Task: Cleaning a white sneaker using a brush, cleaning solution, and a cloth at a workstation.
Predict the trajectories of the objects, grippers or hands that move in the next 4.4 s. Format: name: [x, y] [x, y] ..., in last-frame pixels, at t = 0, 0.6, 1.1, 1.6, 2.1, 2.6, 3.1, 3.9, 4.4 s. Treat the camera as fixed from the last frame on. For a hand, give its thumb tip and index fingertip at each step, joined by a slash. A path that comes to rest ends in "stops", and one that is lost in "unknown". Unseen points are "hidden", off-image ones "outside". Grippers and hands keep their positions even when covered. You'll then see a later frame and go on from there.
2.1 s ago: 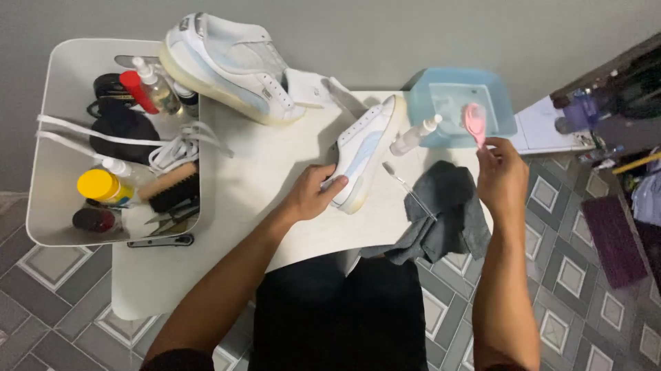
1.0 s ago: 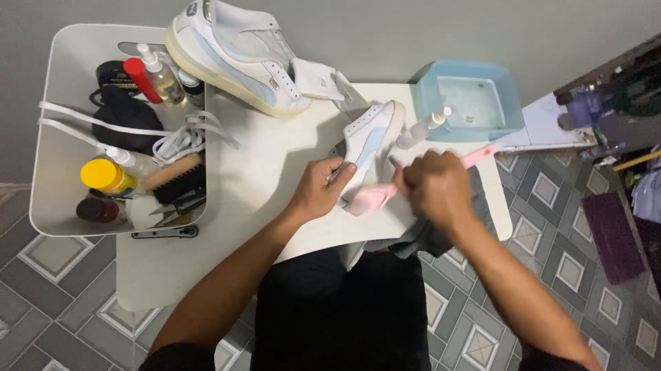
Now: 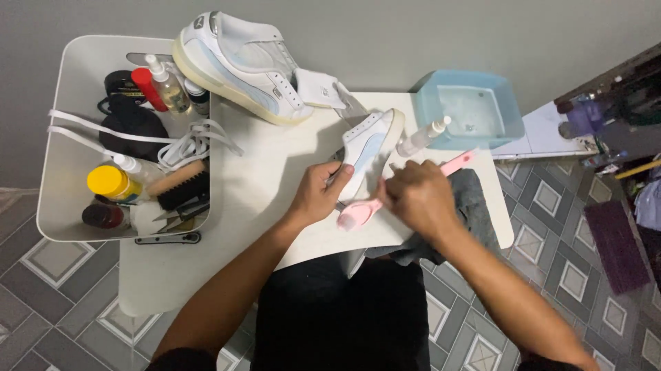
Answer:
pink long-handled brush: [409, 188] [412, 190] [404, 193] [406, 236] [412, 221] [407, 232] [407, 231] [419, 215] [418, 214]
right hand: [381, 184]/[395, 201] [387, 187]/[400, 205] [406, 205]/[402, 179] [392, 244]/[370, 214] [398, 224]/[380, 204] [388, 235]/[372, 221] [383, 242]/[374, 233] [396, 216]/[391, 209] [395, 217]/[385, 205]

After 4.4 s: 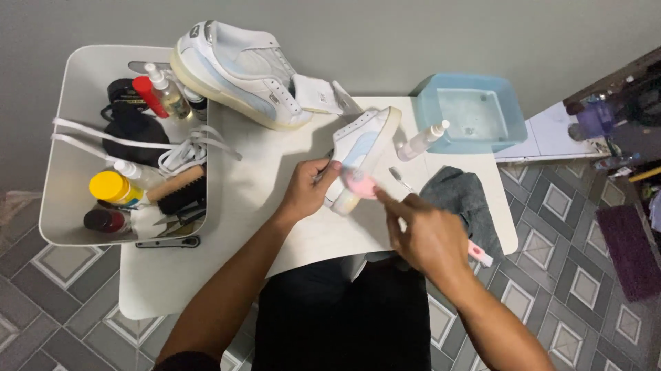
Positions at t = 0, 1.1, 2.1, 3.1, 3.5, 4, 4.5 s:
right hand: [391, 220]/[382, 208] [400, 206]/[394, 203] [394, 218]/[389, 216] [383, 235]/[370, 221] [395, 221]/[386, 210] [388, 228]/[379, 219] [384, 227]/[377, 222]

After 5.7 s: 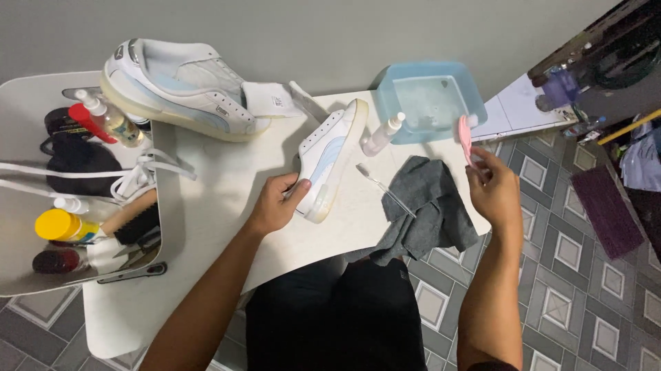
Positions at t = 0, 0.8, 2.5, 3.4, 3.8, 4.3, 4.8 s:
white sneaker with light blue stripe: [330, 159] [326, 159] [330, 143] [327, 157] stops
pink long-handled brush: [472, 158] [419, 103] [419, 110] stops
dark grey cloth: [426, 210] [426, 210] [334, 204] [365, 225] [414, 207] [418, 203] [418, 203]
clear toothbrush: [386, 191] [386, 191] [386, 191] [386, 191] [386, 191] [354, 198] [471, 107]
right hand: [469, 172]/[471, 151] [420, 110]/[413, 89] [352, 205]/[364, 182] [366, 265]/[359, 241] [421, 206]/[427, 184] [370, 210]/[371, 193] [477, 113]/[471, 105]

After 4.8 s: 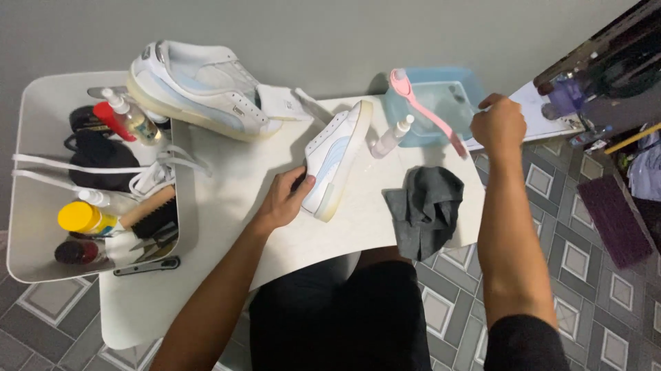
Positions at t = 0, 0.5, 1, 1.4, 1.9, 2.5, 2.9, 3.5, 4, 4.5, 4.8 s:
clear toothbrush: [478, 111] [486, 132] [350, 201] [333, 215] [340, 206] [348, 199] [340, 194] [322, 215] [334, 210] [345, 200] [351, 188]
right hand: [483, 118]/[478, 111] [489, 128]/[489, 124] [369, 210]/[371, 213] [349, 222]/[355, 225] [357, 211]/[362, 214] [363, 206]/[366, 209] [359, 199]/[359, 207] [343, 224]/[347, 229] [351, 220]/[355, 224] [364, 210]/[364, 217] [369, 202]/[369, 210]

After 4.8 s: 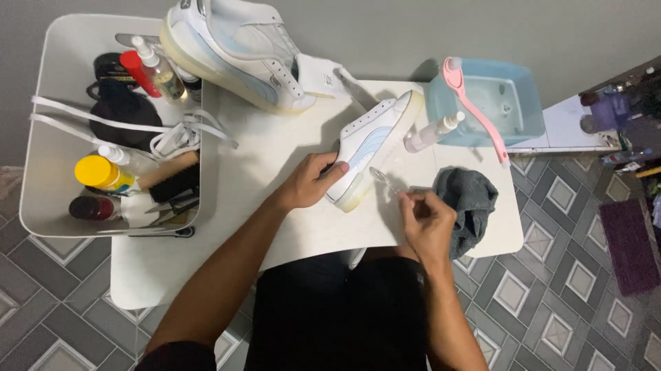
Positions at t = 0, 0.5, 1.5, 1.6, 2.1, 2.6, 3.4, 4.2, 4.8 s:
clear toothbrush: [395, 187] [385, 192] [378, 199] [376, 210] [371, 206] [365, 211] [367, 210] [371, 208] [382, 195]
left hand: [345, 164]/[335, 183] [344, 163]/[335, 182] [347, 165]/[334, 183] [347, 164]/[334, 183] [339, 155]/[334, 180] [329, 155]/[340, 178] [343, 159]/[332, 182] [345, 162]/[334, 182] [348, 163]/[334, 183]
right hand: [397, 198]/[396, 206] [392, 203]/[391, 210] [381, 207]/[383, 214] [382, 210]/[385, 216] [380, 204]/[381, 209] [374, 208]/[377, 214] [380, 210]/[381, 217] [374, 213]/[378, 217] [387, 206]/[391, 213]

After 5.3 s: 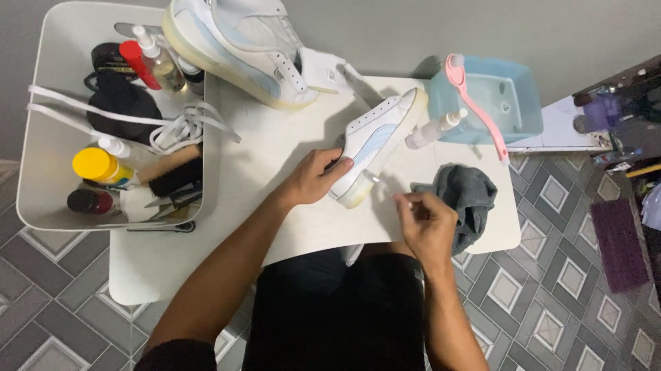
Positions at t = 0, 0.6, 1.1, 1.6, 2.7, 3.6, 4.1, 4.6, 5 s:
white sneaker with light blue stripe: [376, 146] [370, 142] [368, 134] stops
clear toothbrush: [389, 189] [431, 195] [398, 176] stops
small clear spray bottle: [435, 129] [435, 129] [435, 129] [446, 128] [384, 231] [374, 230] [395, 215] [425, 129] [422, 134]
left hand: [348, 160]/[338, 180] [349, 160]/[352, 169] [352, 168]/[347, 174] [353, 166]/[350, 174] stops
right hand: [394, 202]/[393, 208] [430, 204]/[429, 206] [411, 193]/[419, 180] [430, 123]/[460, 103] [381, 213]/[388, 185] [373, 210]/[371, 193] [392, 199]/[408, 177] [413, 127]/[449, 106] [402, 144]/[449, 121]

